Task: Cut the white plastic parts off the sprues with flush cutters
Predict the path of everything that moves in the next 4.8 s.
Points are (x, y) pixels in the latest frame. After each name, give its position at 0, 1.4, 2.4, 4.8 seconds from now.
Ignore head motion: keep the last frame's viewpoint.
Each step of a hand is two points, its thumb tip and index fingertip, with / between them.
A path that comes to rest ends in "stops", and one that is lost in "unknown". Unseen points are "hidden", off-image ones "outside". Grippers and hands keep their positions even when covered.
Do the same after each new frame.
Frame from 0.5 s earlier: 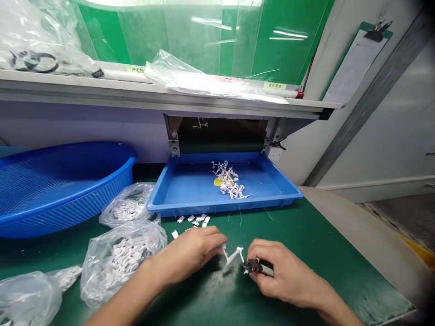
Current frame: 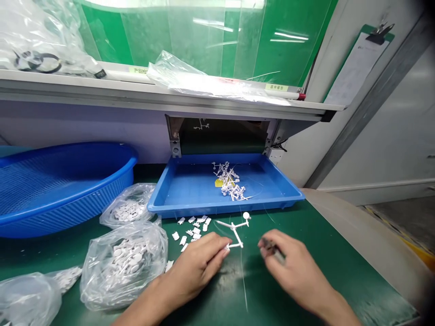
flush cutters: (273, 248) (268, 239) (257, 239) hidden
white plastic sprue: (234, 229) (237, 218) (231, 258) hidden
left hand: (224, 253)/(233, 248) (202, 247)/(205, 250) (227, 247)/(229, 244) (148, 229)/(153, 224)
right hand: (266, 249)/(261, 249) (266, 243)/(260, 231) (251, 246)/(247, 246) unknown

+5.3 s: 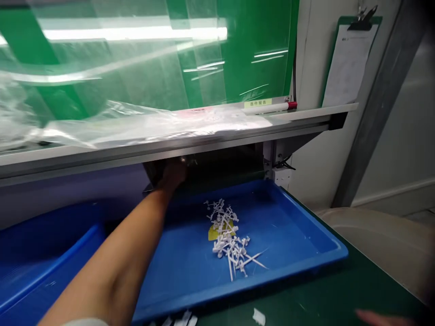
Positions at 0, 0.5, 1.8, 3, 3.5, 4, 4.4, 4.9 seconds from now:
white plastic sprue: (190, 162) (229, 262) outside outside outside outside outside outside
left hand: (189, 170)/(187, 169) (238, 266)/(232, 287) unknown

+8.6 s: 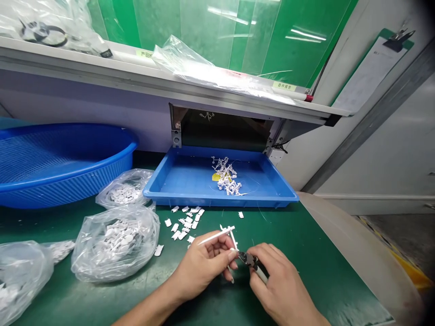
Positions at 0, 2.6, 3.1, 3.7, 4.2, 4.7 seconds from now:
flush cutters: (252, 263) hidden (311, 234) (259, 228) (245, 250) (242, 253)
white plastic sprue: hidden hidden (219, 150) (242, 206) (229, 220) (233, 226)
left hand: (240, 253)/(236, 255) (215, 164)/(213, 163) (217, 155)/(213, 156) (245, 225)/(247, 224) (226, 242)/(234, 237) (230, 248)/(240, 244)

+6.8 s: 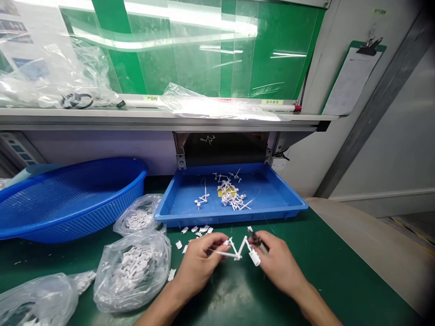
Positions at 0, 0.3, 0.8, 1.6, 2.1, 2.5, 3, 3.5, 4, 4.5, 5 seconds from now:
flush cutters: (257, 241) (244, 248) (244, 253) (254, 262) (253, 244) (249, 270) (247, 269) (248, 270) (250, 271) (251, 272) (268, 278)
white plastic sprue: (237, 252) (240, 260) (241, 263) (243, 259) (235, 248) (226, 242) (235, 246) (238, 247) (239, 247) (241, 247) (242, 251)
small white plastic clip: (255, 258) (258, 276) (259, 276) (244, 273) (235, 271) (220, 262) (228, 266) (230, 267) (233, 268) (235, 269) (244, 276)
left hand: (226, 246)/(229, 248) (230, 249)/(232, 250) (231, 250)/(234, 252) (191, 233)/(195, 230) (211, 274)/(213, 263) (221, 267)/(224, 261) (227, 272)/(234, 265) (228, 275)/(236, 268) (231, 275)/(238, 267) (232, 276)/(240, 269) (242, 280)/(249, 282)
right hand: (254, 244)/(252, 246) (249, 259)/(243, 256) (248, 261)/(245, 261) (256, 269)/(250, 258) (236, 253)/(236, 249) (244, 270)/(240, 263) (252, 274)/(248, 274) (255, 276)/(250, 276) (257, 278)/(251, 277) (258, 278)/(252, 277) (273, 281)/(273, 289)

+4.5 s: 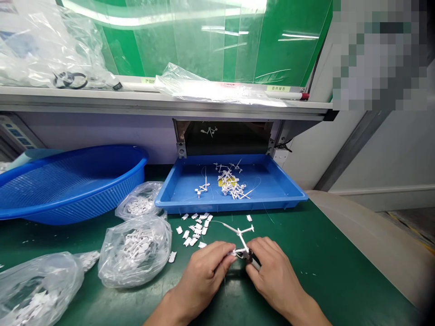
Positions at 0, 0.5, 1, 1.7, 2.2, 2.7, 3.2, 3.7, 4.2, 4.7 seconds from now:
flush cutters: (248, 256) (264, 262) (242, 228) (245, 230) (247, 232) (254, 238) (265, 246) (252, 247) (253, 247) (264, 247)
white plastic sprue: (239, 234) (240, 237) (250, 220) hidden hidden hidden hidden hidden hidden hidden
white plastic sprue: (203, 187) (203, 187) (203, 187) (211, 181) hidden hidden hidden hidden hidden hidden
white plastic sprue: (209, 131) (209, 131) (209, 131) (209, 131) (209, 131) (222, 141) (242, 218) (244, 226) (246, 226) (225, 223)
small white plastic clip: (233, 253) (241, 260) hidden hidden hidden hidden hidden hidden hidden hidden
small white plastic clip: hidden hidden hidden hidden hidden hidden (235, 233) (236, 241) (238, 241) (226, 254)
left hand: (230, 259)/(238, 253) (240, 264)/(246, 265) (197, 219)/(197, 215) (210, 189)/(207, 191) (206, 141)/(205, 139) (225, 150)/(223, 155) (240, 235)/(246, 233) (241, 242)/(247, 246) (241, 244)/(248, 248) (229, 260)/(222, 268)
right hand: (254, 262)/(249, 261) (269, 266)/(269, 272) (251, 231)/(250, 230) unknown

